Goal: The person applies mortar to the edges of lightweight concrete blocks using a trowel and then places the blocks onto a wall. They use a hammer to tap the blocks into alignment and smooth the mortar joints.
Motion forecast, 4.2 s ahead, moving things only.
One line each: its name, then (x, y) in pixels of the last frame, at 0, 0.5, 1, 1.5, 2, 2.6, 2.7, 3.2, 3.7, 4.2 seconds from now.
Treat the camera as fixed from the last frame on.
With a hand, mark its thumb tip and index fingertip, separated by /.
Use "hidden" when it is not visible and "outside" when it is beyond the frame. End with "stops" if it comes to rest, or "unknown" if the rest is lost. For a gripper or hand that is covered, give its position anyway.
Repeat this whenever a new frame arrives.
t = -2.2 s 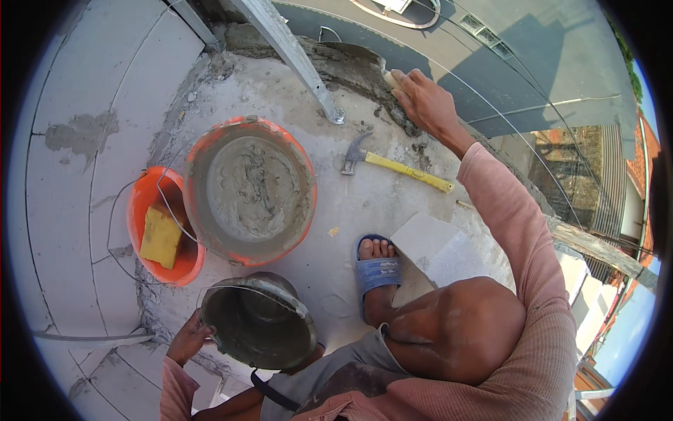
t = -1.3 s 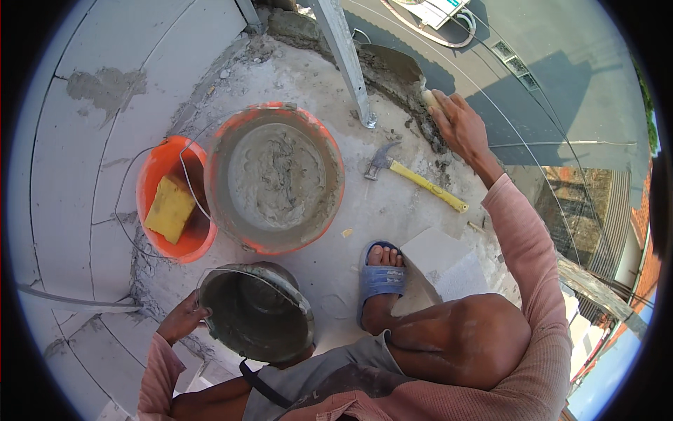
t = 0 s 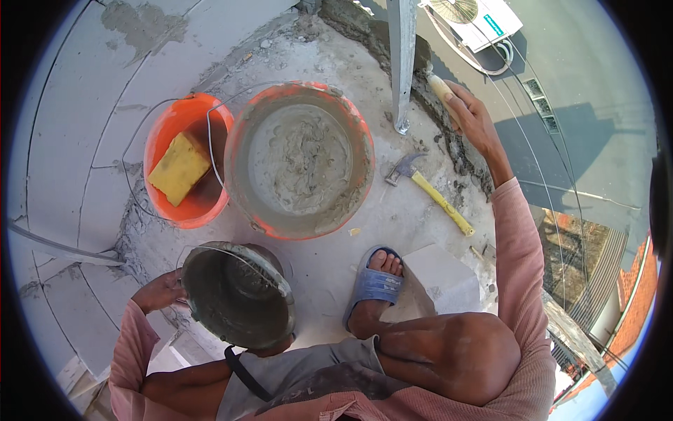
trowel with wooden handle: (424, 61) (353, 36) (363, 48) (369, 33) (368, 38) (364, 37) (366, 40) (358, 57) (339, 46) (334, 40)
black bucket: (239, 295) (236, 297) (229, 304) (234, 306) (233, 309) (230, 301) (230, 299) (233, 292) stops
left hand: (189, 290)/(197, 268) (184, 291)/(190, 273) (179, 291)/(184, 281) (183, 297)/(191, 286) (184, 298)/(192, 289) (187, 294)/(181, 279) (187, 302)/(171, 282) (190, 302)/(177, 285) stops
right hand: (446, 95)/(441, 84) (387, 66)/(379, 65) (398, 58)/(386, 63) (404, 45)/(404, 48) (400, 44)/(405, 45) (400, 40)/(394, 46) (404, 41)/(397, 47) (395, 60)/(385, 67) (359, 66)/(355, 67) (358, 52)/(354, 55)

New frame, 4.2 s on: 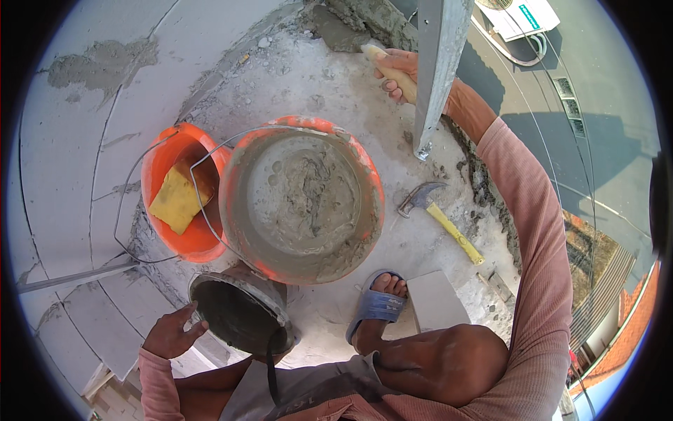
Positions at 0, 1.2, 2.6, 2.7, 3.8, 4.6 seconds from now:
trowel with wooden handle: (349, 39) (366, 44) (506, 101) (507, 104) (481, 130) (474, 195)
left hand: (206, 323)/(193, 305) (250, 108)/(288, 82) (232, 93)/(296, 57) (199, 140)/(262, 94) (158, 319)/(151, 282) (169, 317)/(155, 269)
right hand: (379, 56)/(374, 57) (393, 67)/(384, 67) (520, 154)/(516, 128) (513, 162)/(514, 134) (508, 161)/(500, 157) (508, 217)/(502, 228)

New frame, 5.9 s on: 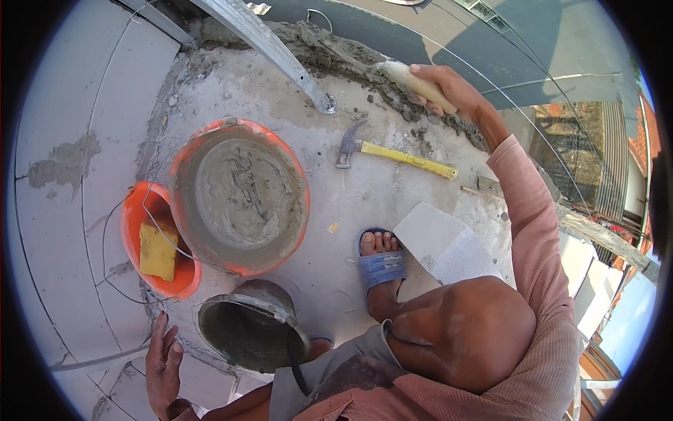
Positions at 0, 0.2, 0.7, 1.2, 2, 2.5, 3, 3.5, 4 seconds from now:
trowel with wooden handle: (363, 65) (380, 73) (339, 64) (435, 118) (447, 109) (431, 97) (428, 113) (435, 130) (456, 77)
left hand: (179, 342)/(162, 314) (183, 346)/(167, 318) (190, 347)/(175, 319) (208, 373)/(196, 339) (322, 338)/(330, 298) (385, 96)/(388, 95) (402, 104)/(388, 106) (418, 105)/(395, 97) (370, 115)/(366, 110)
right hand: (412, 66)/(401, 84) (425, 93)/(422, 74) (374, 83)/(376, 67) (472, 141)/(472, 126) (481, 149)/(481, 122) (465, 138)/(465, 113) (453, 154)/(452, 130) (464, 148)/(450, 147) (487, 112)/(476, 105)

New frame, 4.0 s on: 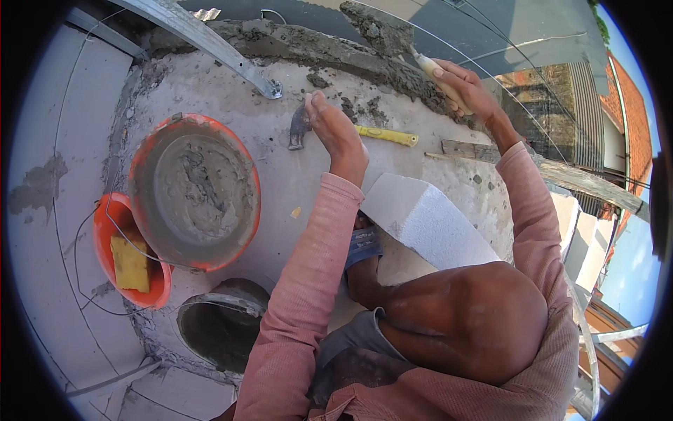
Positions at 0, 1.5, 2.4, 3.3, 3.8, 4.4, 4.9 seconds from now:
trowel with wooden handle: (400, 42) (450, 69) (476, 166) (481, 138) (473, 133) (504, 180) (495, 210)
left hand: (314, 91)/(313, 90) (325, 75)/(324, 66) (339, 26)/(330, 8) (447, 124)/(466, 111) (454, 123)/(466, 107) (421, 107)/(428, 90) (317, 62)/(317, 64)
right hand: (436, 70)/(425, 67) (471, 103)/(454, 101) (492, 206)/(491, 212) (487, 174)/(487, 171) (486, 167)/(482, 160) (515, 190)/(509, 196) (519, 225)/(511, 231)

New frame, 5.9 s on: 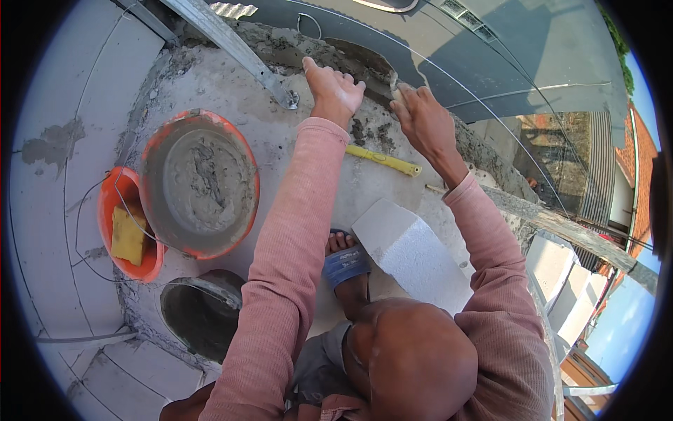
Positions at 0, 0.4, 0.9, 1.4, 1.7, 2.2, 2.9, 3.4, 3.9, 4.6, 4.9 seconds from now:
trowel with wooden handle: (379, 72) (378, 90) (371, 90) (393, 96) (360, 87) (370, 126) (331, 73) (403, 120) (290, 55) (377, 109) (425, 81)
left hand: (306, 53)/(330, 66) (292, 60)/(318, 69) (297, 47)/(321, 62) (309, 68)/(332, 79) (294, 75)/(318, 85) (294, 81)/(310, 86) (294, 77)/(310, 84) (304, 71)/(309, 75) (304, 175)/(319, 156) unknown
right hand: (397, 102)/(403, 88) (402, 97)/(407, 120) (389, 99)/(403, 123) (425, 103)/(414, 124) (369, 114)/(377, 123) (389, 140)/(399, 153) (343, 88)/(352, 107) (417, 141)/(422, 162) (300, 63)/(312, 82) (400, 121)/(404, 143) (433, 111)/(441, 111)

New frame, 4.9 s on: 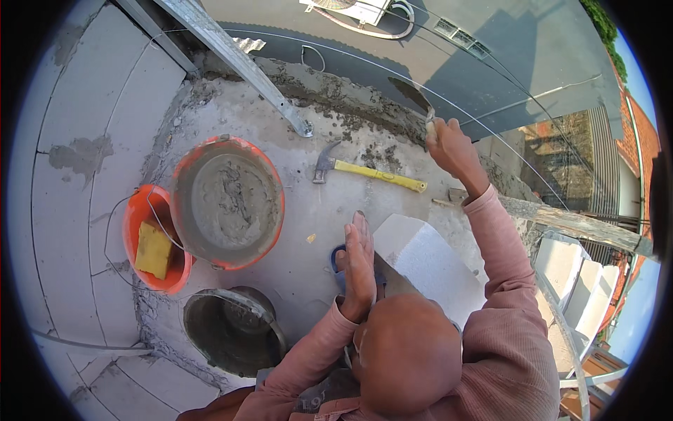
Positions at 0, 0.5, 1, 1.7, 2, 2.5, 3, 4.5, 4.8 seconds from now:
trowel with wooden handle: (421, 103) (306, 73) (398, 96) (449, 180) (441, 169) (423, 167) (429, 175) (518, 204) (497, 199)
left hand: (345, 223)/(358, 212) (332, 225)/(343, 213) (355, 223)/(363, 203) (329, 222)/(338, 205) (355, 222)/(349, 208) (360, 223)/(353, 208) (365, 222)/(360, 209) (384, 179)/(385, 177) (400, 181)/(399, 174)
right hand: (430, 129)/(437, 128) (318, 89)/(322, 84) (412, 123)/(417, 112) (476, 201)/(465, 207) (465, 200)/(455, 199) (442, 188)/(440, 199) (449, 198)/(444, 205) (511, 216)/(513, 219) (498, 216)/(503, 209)

